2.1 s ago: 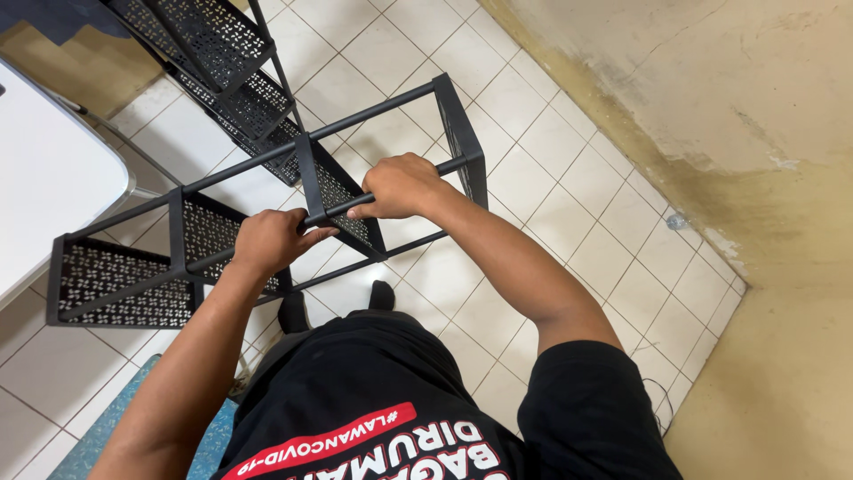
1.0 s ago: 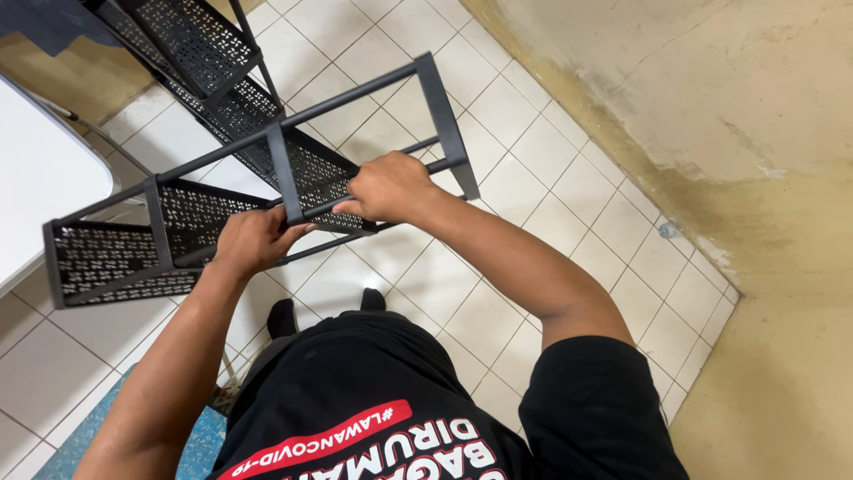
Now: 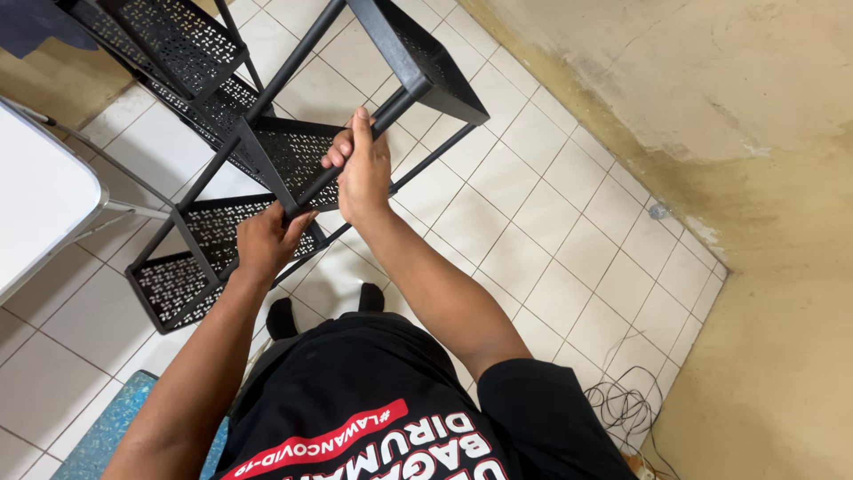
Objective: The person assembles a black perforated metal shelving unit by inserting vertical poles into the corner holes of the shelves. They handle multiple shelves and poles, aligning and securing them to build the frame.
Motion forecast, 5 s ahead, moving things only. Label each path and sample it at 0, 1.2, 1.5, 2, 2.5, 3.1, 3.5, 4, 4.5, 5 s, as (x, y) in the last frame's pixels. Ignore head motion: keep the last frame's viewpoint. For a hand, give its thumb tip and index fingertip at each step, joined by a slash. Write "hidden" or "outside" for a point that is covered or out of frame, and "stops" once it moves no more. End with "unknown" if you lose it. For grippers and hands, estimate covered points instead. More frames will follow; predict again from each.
black four-tier perforated shelving unit: (283, 176) (329, 144) (331, 143) (334, 139) (334, 136) (327, 123) (330, 138) (321, 151) (319, 151) (333, 144)
left hand: (315, 216)/(296, 212) (310, 179)/(281, 152) (309, 183)/(282, 168) (306, 179)/(277, 155) (309, 181)/(276, 151) (301, 171)/(268, 140) (308, 171)/(278, 147) (297, 194)/(277, 178) (272, 209)/(271, 212) (278, 208)/(273, 200)
right hand: (363, 108)/(354, 130) (363, 120)/(365, 163) (344, 118)/(344, 141) (336, 144)/(360, 175) (349, 143)/(358, 186) (333, 167)/(360, 191) (416, 120)/(458, 84) (403, 117)/(434, 76) (373, 152)/(406, 109) (380, 156)/(411, 115)

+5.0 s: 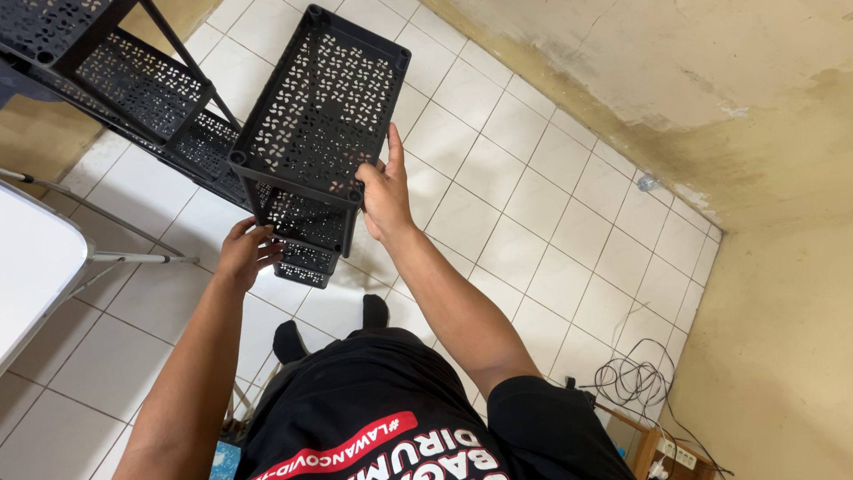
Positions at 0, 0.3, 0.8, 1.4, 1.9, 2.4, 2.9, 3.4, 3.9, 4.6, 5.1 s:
black four-tier perforated shelving unit: (311, 163) (313, 160) (320, 158) (329, 152) (350, 147) (354, 149) (356, 183) (351, 204) (353, 201) (335, 222) (330, 228)
left hand: (267, 228)/(262, 220) (269, 226)/(265, 219) (284, 252)/(280, 240) (276, 208)/(271, 195) (337, 219)/(328, 195) (344, 214)/(347, 208) (362, 209)/(361, 204) (338, 271)/(310, 258) (322, 254)/(308, 260) (331, 258)/(313, 257) (337, 249)/(312, 251)
right hand: (360, 172)/(390, 125) (362, 171)/(392, 125) (372, 179)/(381, 124) (394, 168)/(375, 122) (401, 164)/(390, 120) (421, 141)/(422, 129) (335, 223)/(333, 223) (335, 179)/(331, 194) (309, 218)/(319, 216) (324, 255)/(330, 233) (344, 236)/(342, 228)

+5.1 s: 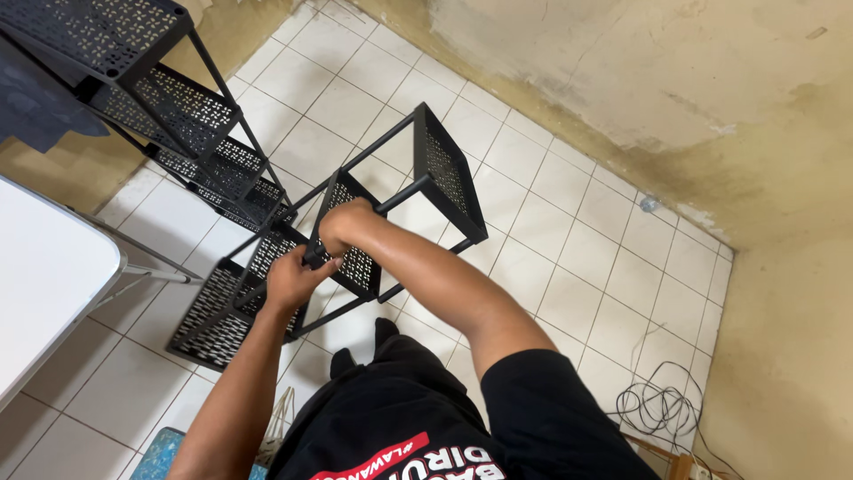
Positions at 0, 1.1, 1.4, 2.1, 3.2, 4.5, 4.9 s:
black four-tier perforated shelving unit: (333, 247) (297, 250) (313, 252) (316, 236) (305, 241) (254, 269) (257, 279)
left hand: (339, 266)/(318, 269) (308, 252)/(291, 252) (310, 256)/(294, 260) (304, 253)/(294, 254) (306, 254)/(291, 256) (296, 264)/(273, 273) (275, 272)/(257, 285)
right hand: (346, 253)/(345, 246) (354, 218)/(358, 221) (337, 251)/(347, 239) (317, 223)/(325, 227) (338, 232)/(340, 226) (324, 248)/(333, 243) (297, 217)/(303, 220)

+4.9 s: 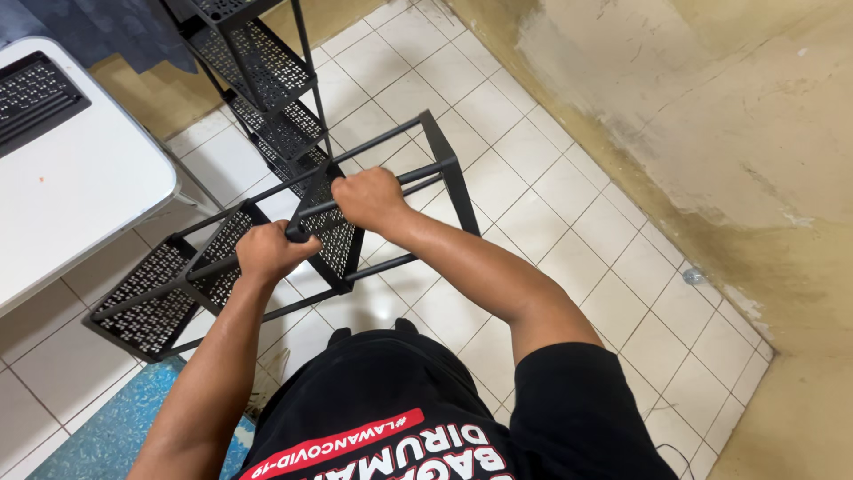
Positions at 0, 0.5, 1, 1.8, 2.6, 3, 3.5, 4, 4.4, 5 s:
black four-tier perforated shelving unit: (296, 243) (294, 234) (303, 233) (315, 204) (335, 179) (333, 178) (314, 152) (310, 159) (313, 158) (298, 162)
left hand: (314, 241)/(293, 248) (314, 235)/(280, 244) (298, 226)/(280, 241) (270, 226)/(274, 238) (318, 234)/(314, 244) (282, 207)/(274, 201) (258, 189)/(257, 178) (235, 197)/(239, 192) (242, 199)/(246, 193) (264, 187)/(256, 194)
right hand: (348, 194)/(352, 198) (340, 197)/(344, 199) (320, 198)/(308, 184) (367, 237)/(365, 209) (375, 218)/(379, 190) (400, 206)/(395, 177) (401, 171)/(382, 140) (390, 167)/(385, 149) (400, 208)/(393, 215) (276, 173)/(297, 144)

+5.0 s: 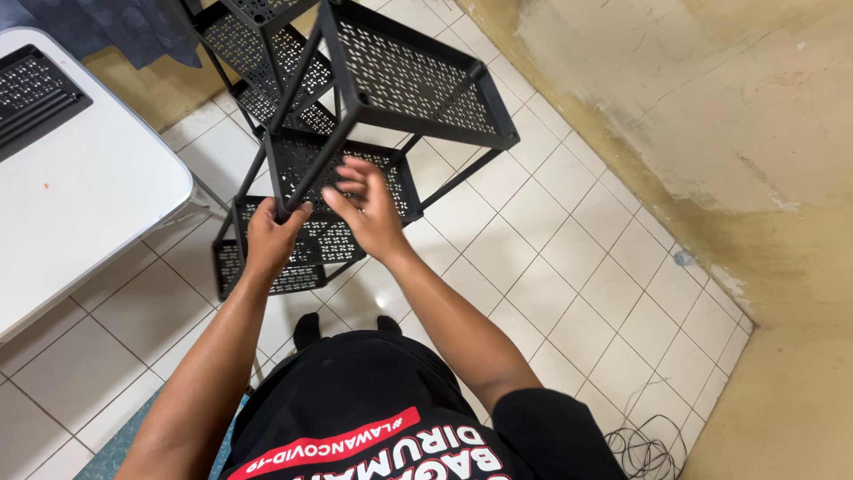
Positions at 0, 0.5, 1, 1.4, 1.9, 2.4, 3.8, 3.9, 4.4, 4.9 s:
black four-tier perforated shelving unit: (340, 180) (324, 198) (311, 218) (299, 224) (291, 222) (289, 231) (270, 235) (272, 235) (278, 238) (281, 232)
left hand: (307, 208)/(298, 214) (321, 225)/(291, 227) (329, 231)/(292, 236) (336, 240)/(296, 237) (324, 237)/(284, 237) (335, 242)/(298, 239) (314, 250)/(272, 245) (312, 250)/(271, 248) (297, 259)/(261, 259) (306, 253)/(270, 254)
right hand: (332, 197)/(349, 165) (328, 160)/(319, 169) (345, 195)/(362, 196) (353, 224)/(359, 210) (343, 211)/(346, 212) (353, 239)/(371, 228) (348, 218)/(351, 223) (340, 220)/(346, 224) (320, 228)/(323, 229) (328, 229)/(330, 223)

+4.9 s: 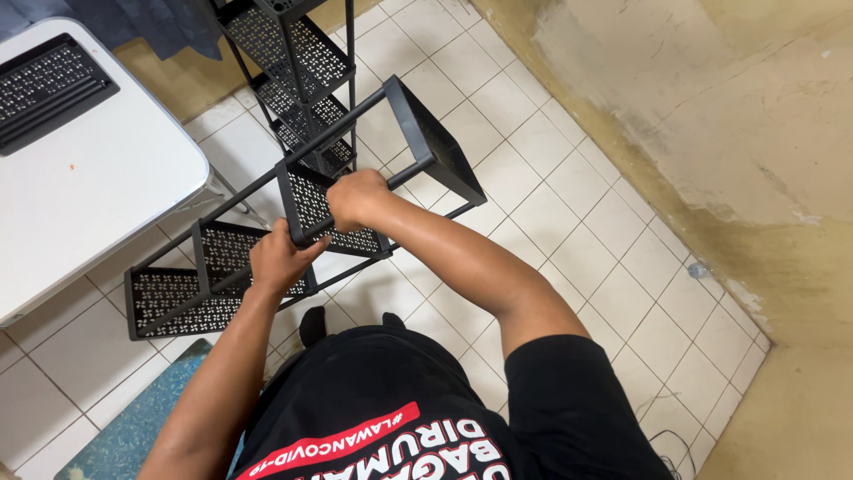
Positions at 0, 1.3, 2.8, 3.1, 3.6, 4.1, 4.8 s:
black four-tier perforated shelving unit: (307, 220) (308, 210) (337, 192) (337, 190) (329, 197) (323, 199) (313, 212)
left hand: (329, 242)/(293, 240) (328, 238)/(296, 234) (304, 198)/(285, 197) (310, 188)/(295, 185) (325, 201)/(295, 192) (335, 213)/(301, 202) (342, 224)/(300, 208)
right hand: (353, 220)/(355, 214) (347, 203)/(360, 186) (378, 207)/(388, 185) (382, 197)/(375, 196) (414, 241)/(423, 252) (340, 128)/(352, 135) (353, 198)/(370, 193)

